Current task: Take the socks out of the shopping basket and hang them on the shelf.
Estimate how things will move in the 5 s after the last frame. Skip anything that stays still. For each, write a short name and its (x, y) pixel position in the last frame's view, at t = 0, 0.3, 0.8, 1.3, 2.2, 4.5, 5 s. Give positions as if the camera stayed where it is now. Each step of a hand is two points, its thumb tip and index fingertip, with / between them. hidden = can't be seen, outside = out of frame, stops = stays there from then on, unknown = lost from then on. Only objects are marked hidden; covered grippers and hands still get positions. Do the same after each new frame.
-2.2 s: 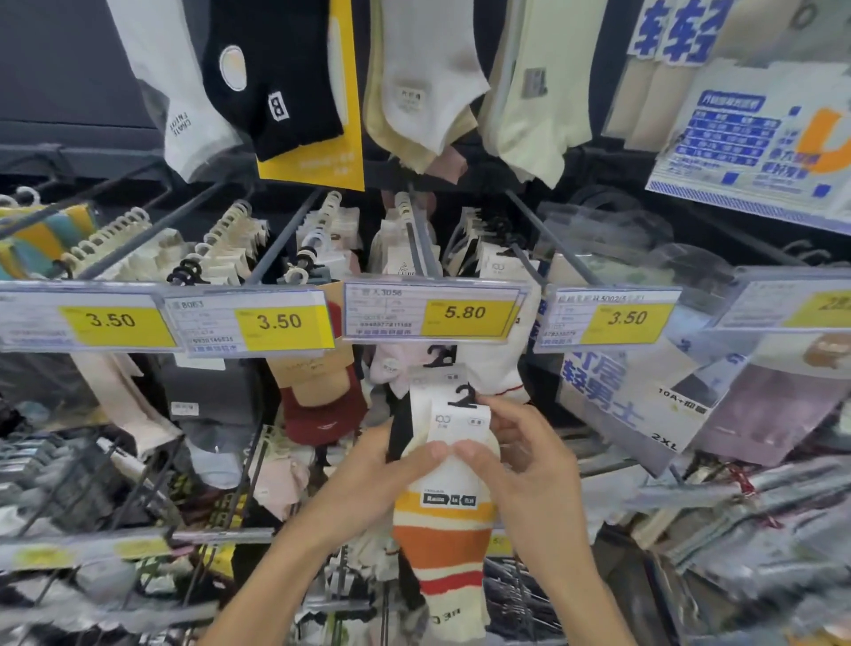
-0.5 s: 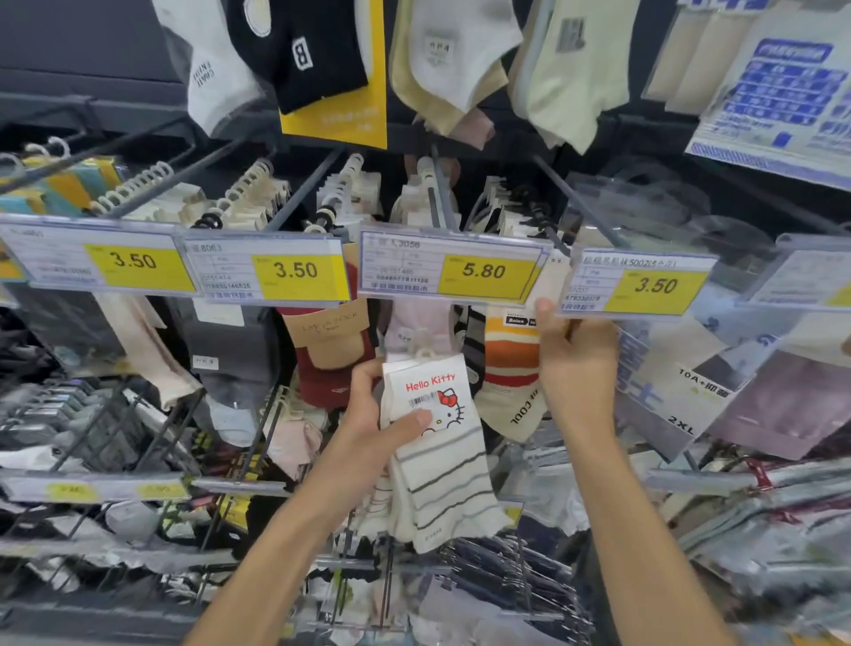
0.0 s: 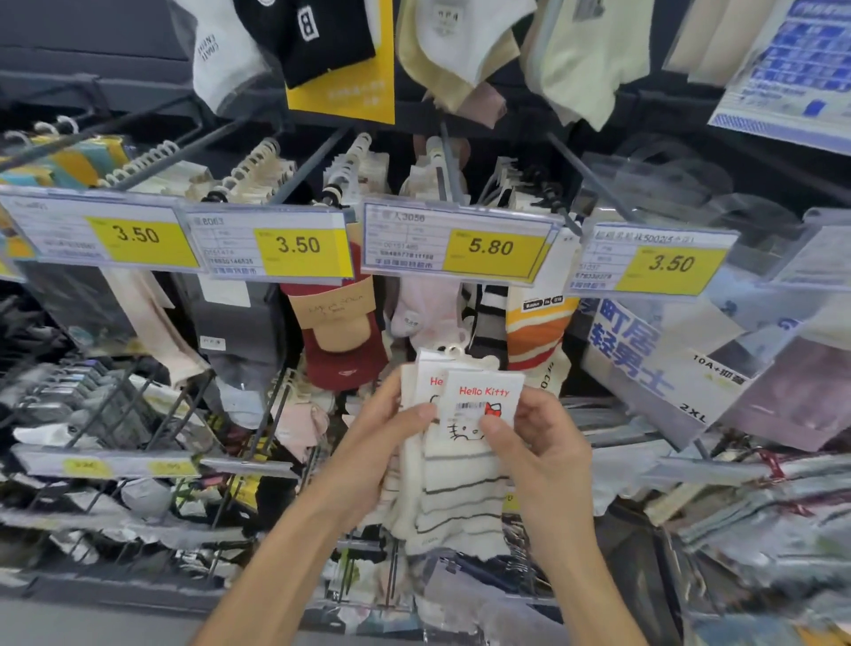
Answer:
black-striped Hello Kitty socks: (465, 459) (481, 501) outside outside (424, 531) hidden (416, 508)
dotted Hello Kitty socks: (418, 446) (425, 484) outside outside (377, 616) (391, 599) (393, 592)
brown-striped Hello Kitty socks: hidden (392, 483) outside outside (357, 600) (373, 587) (381, 587)
left hand: (441, 409)/(450, 366) (438, 451)/(435, 403) outside/(440, 613) outside (380, 622)/(385, 597) (392, 605)/(399, 579) (398, 586)/(404, 564)
right hand: (480, 416)/(492, 390) (501, 456)/(513, 430) outside outside (432, 533)/(435, 511) unknown

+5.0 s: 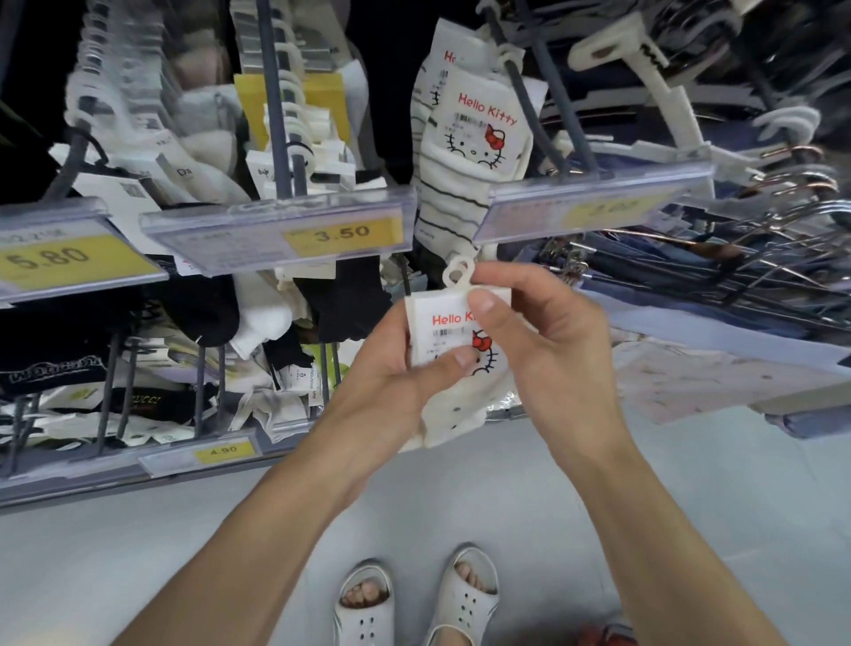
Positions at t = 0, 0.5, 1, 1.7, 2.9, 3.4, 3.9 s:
dotted Hello Kitty socks: (461, 362) (534, 363) (495, 376) (536, 329) (494, 226) (501, 235) (494, 235)
brown-striped Hello Kitty socks: (426, 361) (448, 355) (440, 355) (477, 309) (445, 216) (445, 203) (440, 225)
left hand: (470, 347)/(465, 303) (434, 314)/(465, 299) (467, 305)/(519, 317) (507, 324)/(523, 302) (424, 279)/(444, 275) (455, 232)/(467, 231) (435, 308)/(434, 293)
right hand: (475, 294)/(468, 276) (568, 298)/(564, 280) (511, 298)/(485, 262) (568, 245)/(533, 271) (516, 216)/(530, 215) (544, 194)/(533, 187) (523, 221)/(525, 221)

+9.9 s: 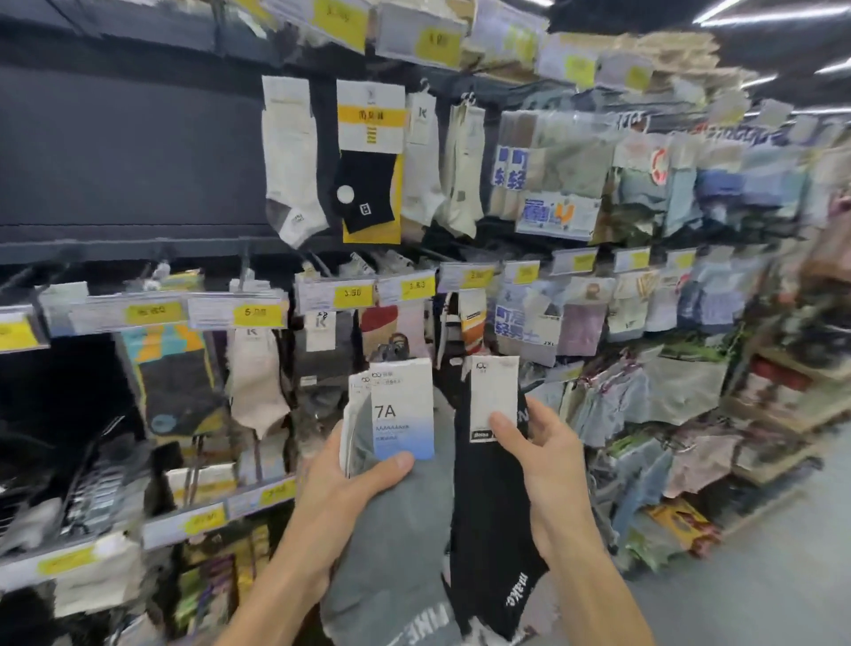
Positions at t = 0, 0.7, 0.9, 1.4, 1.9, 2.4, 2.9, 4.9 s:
black socks with white lettering: (495, 493) (478, 337) (469, 341) (477, 324) (477, 324) hidden hidden hidden
grey-green 7A socks: (396, 513) (488, 336) (483, 323) (448, 368) (410, 383) (228, 465) outside (37, 343)
black 7A socks: hidden hidden hidden hidden (354, 383) (160, 461) outside outside
left hand: (413, 464)/(395, 408) (470, 385)/(442, 354) (469, 367)/(439, 342) (426, 393)/(400, 369) (358, 406)/(344, 395) (202, 473)/(182, 455) outside outside
right hand: (488, 417)/(493, 393) (479, 309)/(482, 300) (470, 308)/(471, 296) (411, 379)/(420, 351) (398, 376)/(396, 359) (225, 445)/(223, 422) (3, 465)/(6, 441) (120, 404)/(137, 398)

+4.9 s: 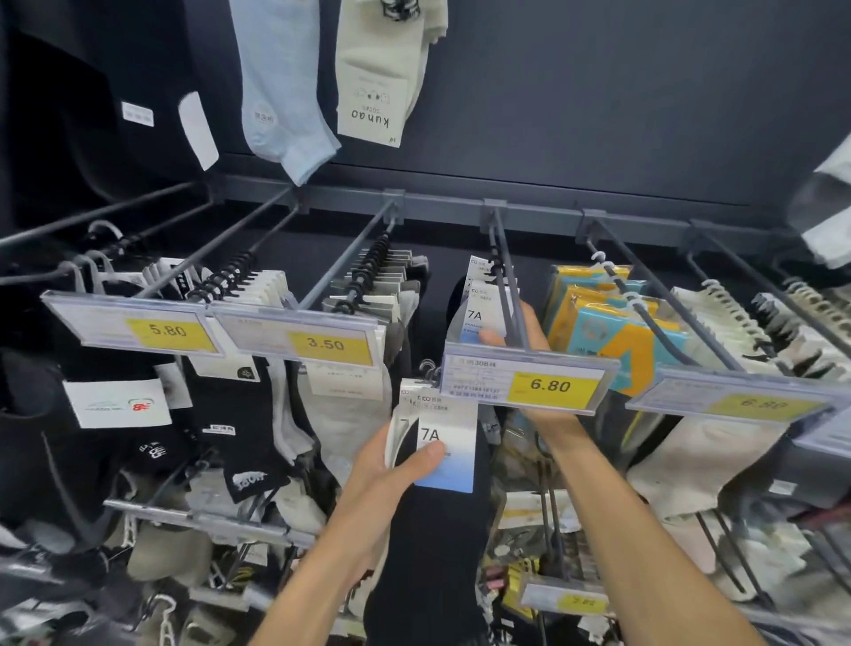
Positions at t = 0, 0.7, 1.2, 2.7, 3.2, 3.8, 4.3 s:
grey-green 7A socks: (479, 340) (445, 333) stops
black 7A socks: (432, 519) (432, 535) (454, 522) (441, 348) stops
cream 7A socks: hidden (405, 528) (415, 509) (460, 543) (498, 465) (488, 419) (493, 400)
white 7A socks: hidden (386, 510) (382, 491) (394, 514) (410, 503) (414, 501) (421, 500)
left hand: (443, 450)/(446, 415) (418, 452)/(413, 418) (422, 450)/(420, 422) (426, 445)/(433, 427) (416, 436)/(420, 412) (402, 430)/(393, 419) (414, 428)/(417, 419)
right hand: (511, 416)/(513, 405) (462, 465)/(466, 433) (496, 446)/(499, 404) (478, 480)/(487, 446) (530, 385)/(529, 359) (516, 391)/(519, 354) (522, 359)/(506, 329)

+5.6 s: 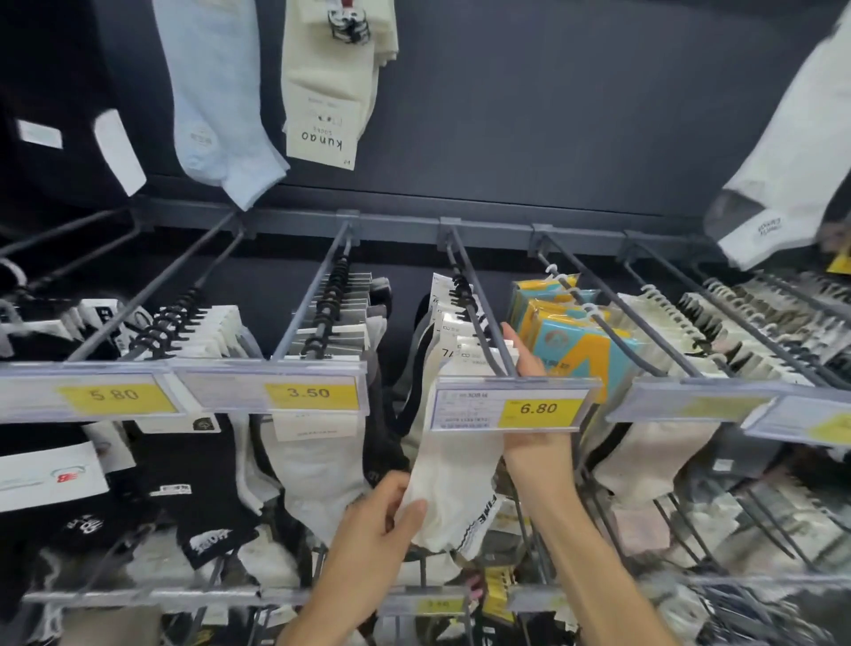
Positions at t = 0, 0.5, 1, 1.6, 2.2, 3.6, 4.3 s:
left hand: (427, 498)/(436, 491) (411, 554)/(396, 494) outside outside outside outside outside
right hand: (493, 395)/(484, 363) (498, 424)/(497, 384) outside unknown

